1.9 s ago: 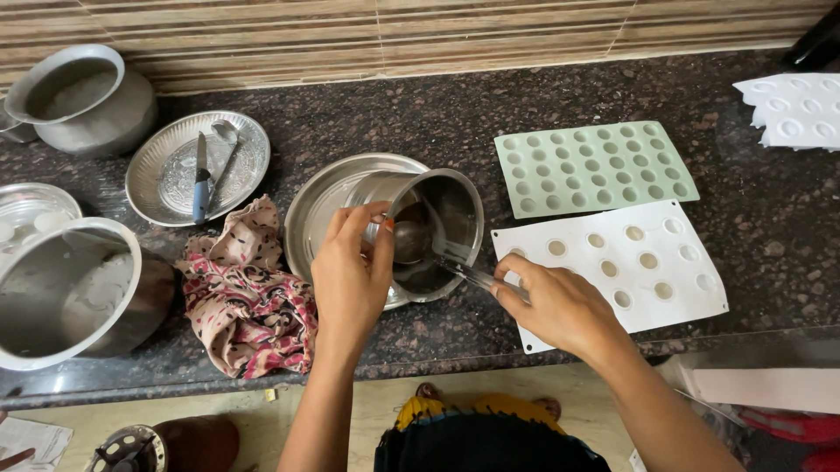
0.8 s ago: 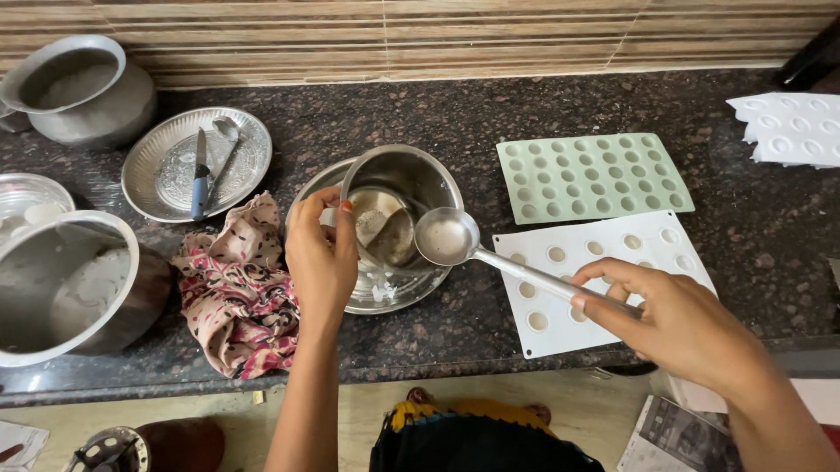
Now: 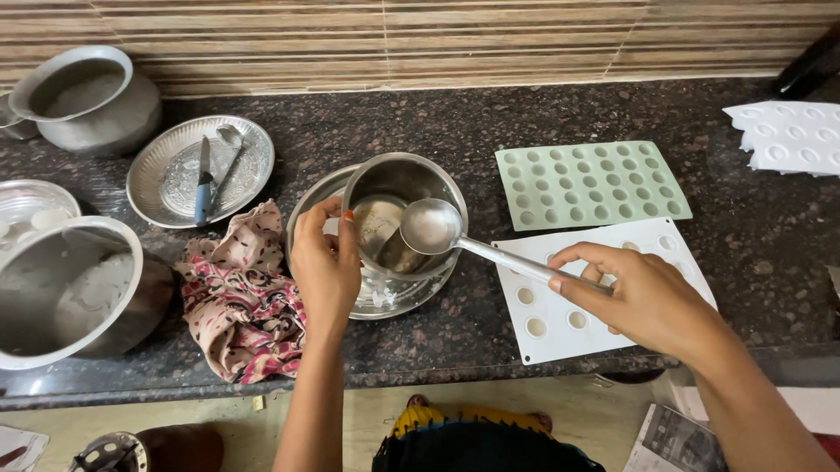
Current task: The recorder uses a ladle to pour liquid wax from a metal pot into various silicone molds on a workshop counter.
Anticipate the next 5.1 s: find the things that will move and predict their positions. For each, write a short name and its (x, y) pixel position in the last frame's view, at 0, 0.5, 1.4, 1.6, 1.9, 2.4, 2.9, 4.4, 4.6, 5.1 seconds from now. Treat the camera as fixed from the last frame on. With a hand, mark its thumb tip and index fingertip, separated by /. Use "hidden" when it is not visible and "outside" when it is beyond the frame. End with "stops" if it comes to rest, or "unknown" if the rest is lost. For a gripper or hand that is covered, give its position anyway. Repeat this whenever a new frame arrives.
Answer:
steel ladle: (496, 256) (522, 268) (674, 251) (713, 257) (736, 282) (730, 271) (708, 268) stops
left hand: (346, 215)/(340, 206) (347, 210)/(341, 202) (390, 230)/(369, 217) (486, 259)/(478, 247) (494, 280)/(485, 269) (468, 288)/(465, 279) stops
right hand: (550, 288)/(553, 272) (592, 308)/(591, 295) (755, 320)/(749, 301) (793, 328)/(792, 308) (803, 335)/(801, 325) (795, 326)/(792, 312) (761, 316)/(759, 305) (759, 322)/(757, 309) stops

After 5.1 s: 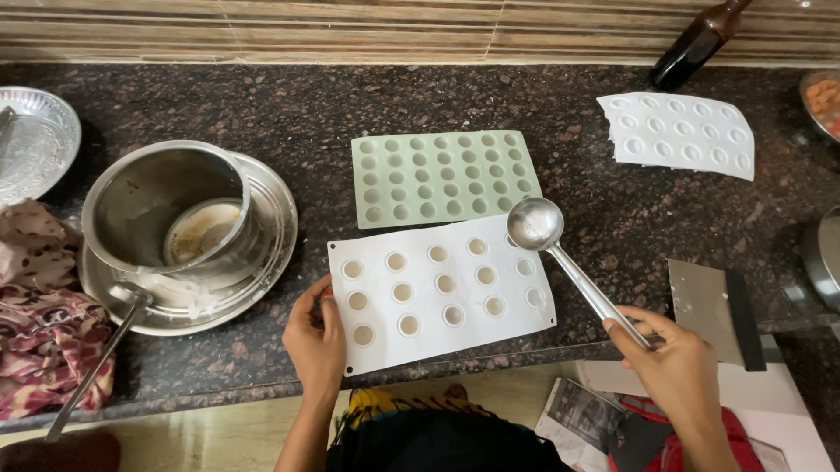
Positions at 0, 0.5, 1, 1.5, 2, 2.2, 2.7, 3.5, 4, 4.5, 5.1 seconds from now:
steel ladle: (572, 271) (571, 273) (590, 276) (580, 304) (577, 299) (576, 298) (570, 297) (554, 302) (562, 270) (219, 208) (195, 219)
left hand: (327, 296)/(329, 279) (327, 295)/(328, 279) (328, 292)/(329, 280) (329, 292)/(327, 280) (331, 293)/(325, 278) (329, 292)/(325, 277) (329, 292)/(323, 276) (327, 292)/(321, 276) (329, 293)/(321, 277) (363, 315)/(337, 272) (364, 339)/(349, 286)
right hand: (611, 326)/(616, 312) (609, 328)/(614, 314) (632, 341)/(632, 329) (618, 368)/(621, 351) (612, 363)/(618, 345) (609, 361)/(616, 342) (604, 359)/(615, 339) (592, 365)/(603, 354) (595, 344)/(593, 329) (285, 223)/(286, 197) (238, 232)/(246, 207)

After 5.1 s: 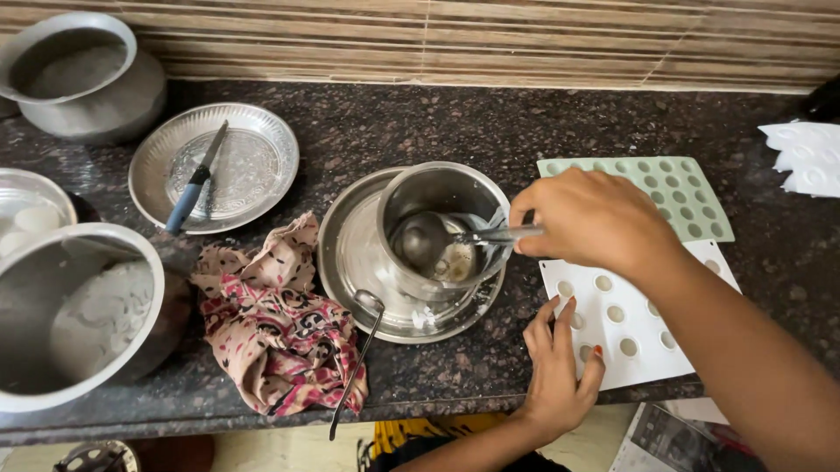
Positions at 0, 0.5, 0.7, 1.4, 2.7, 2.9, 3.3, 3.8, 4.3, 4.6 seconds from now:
steel ladle: (472, 237) (545, 246) (611, 247) (806, 335) (789, 325) (789, 324) (784, 325) (777, 324) (777, 324) (784, 329)
left hand: (595, 353)/(567, 301) (590, 358)/(562, 306) (585, 355)/(556, 308) (577, 334)/(558, 308) (564, 324)/(540, 298) stops
right hand: (525, 251)/(522, 227) (629, 282)/(624, 255) (711, 301)/(700, 277) outside (832, 388)/outside (831, 386)/(839, 367) (824, 386)/(833, 366) (815, 385)/(828, 366) (811, 386)/(824, 368) (820, 390)/(821, 372)

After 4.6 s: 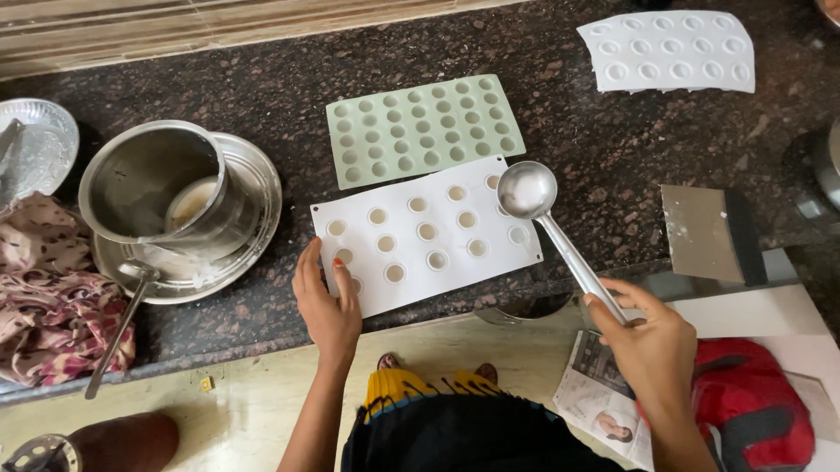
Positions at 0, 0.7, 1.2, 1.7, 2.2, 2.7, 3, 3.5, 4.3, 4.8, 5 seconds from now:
steel ladle: (563, 244) (560, 243) (581, 268) (566, 270) (643, 252) (632, 262) (624, 250) (609, 233) (282, 176) (295, 205) (312, 216)
straight-sided steel wax pot: (165, 191) (165, 191) (165, 191) (165, 191) (165, 191) (165, 191) (165, 191) (165, 191) (208, 192) (209, 211) (210, 215)
left hand: (339, 263)/(319, 242) (337, 265)/(317, 244) (339, 265)/(319, 245) (358, 271)/(339, 250) (525, 273)/(535, 270) (514, 266)/(518, 261) (508, 268)/(512, 264) (528, 279)/(539, 276) (146, 196)/(149, 196) (179, 195)/(173, 175) (193, 204)/(186, 177)
right hand: (589, 300)/(599, 282) (591, 300)/(605, 279) (615, 331)/(625, 309) (604, 332)/(617, 316) (661, 329)/(680, 318) (669, 330)/(680, 309) (662, 314)/(674, 294) (637, 298)/(651, 281) (342, 229)/(351, 195) (343, 246)/(355, 227) (352, 254)/(362, 233)

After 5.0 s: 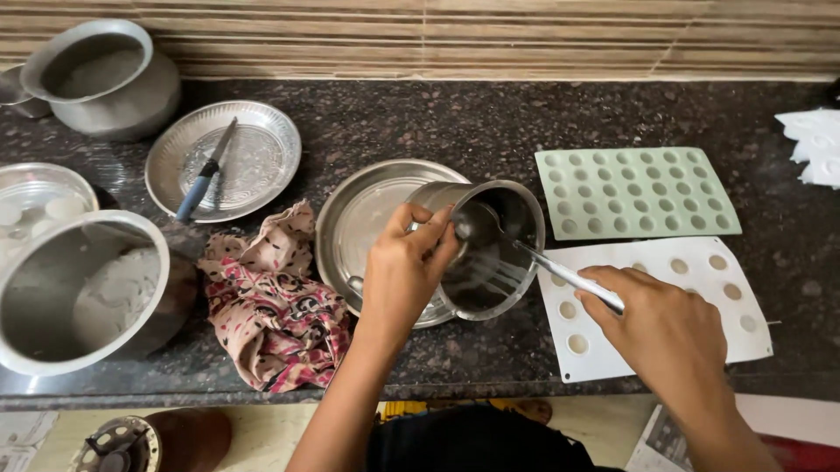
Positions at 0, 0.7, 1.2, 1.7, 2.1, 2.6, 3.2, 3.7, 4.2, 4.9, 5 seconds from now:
steel ladle: (532, 254) (530, 284) (535, 285) (564, 289) (639, 282) (796, 322) (771, 326) (761, 323) (767, 325) stops
straight-sided steel wax pot: (472, 246) (484, 254) (492, 254) (464, 223) (477, 219) stops
left hand: (452, 233)/(450, 208) (476, 250)/(479, 229) (475, 255)/(479, 230) (405, 221)/(394, 204) (358, 231)/(354, 223) (702, 370)/(699, 359) (666, 322)/(670, 326) (665, 320)/(672, 334) stops
right hand: (582, 299)/(588, 279) (568, 317)/(573, 308) (573, 322)/(582, 309) (625, 341)/(623, 331) (714, 340)/(701, 324) outside (837, 384)/(826, 362) (827, 385)/(820, 363) (832, 391)/(829, 365) (837, 392)/outside (835, 393)/outside

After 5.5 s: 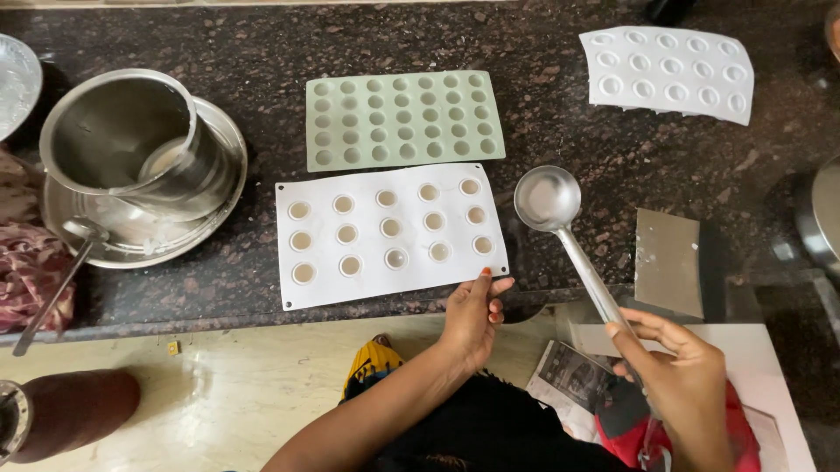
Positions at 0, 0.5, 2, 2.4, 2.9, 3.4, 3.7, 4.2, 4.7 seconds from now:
steel ladle: (580, 261) (569, 261) (449, 249) (455, 256) (453, 252) (327, 172) (270, 173) (236, 180) (202, 177)
straight-sided steel wax pot: (134, 144) (134, 144) (134, 144) (134, 144) (134, 144) (134, 144) (134, 144) (158, 147) (124, 150)
left hand: (484, 273)/(491, 278) (487, 284)/(496, 288) (296, 275)/(305, 266) (295, 275)/(305, 267) (293, 278)/(303, 268) (212, 249)/(212, 234) (148, 166)/(142, 149) (156, 160)/(160, 151) (124, 162)/(128, 143)
right hand: (612, 329)/(617, 311) (605, 327)/(609, 312) (466, 320)/(486, 305) (470, 328)/(485, 322) (463, 326)/(483, 310) (367, 246)/(384, 222) (316, 235)/(334, 215) (279, 237)/(297, 217) (229, 198)/(242, 172)

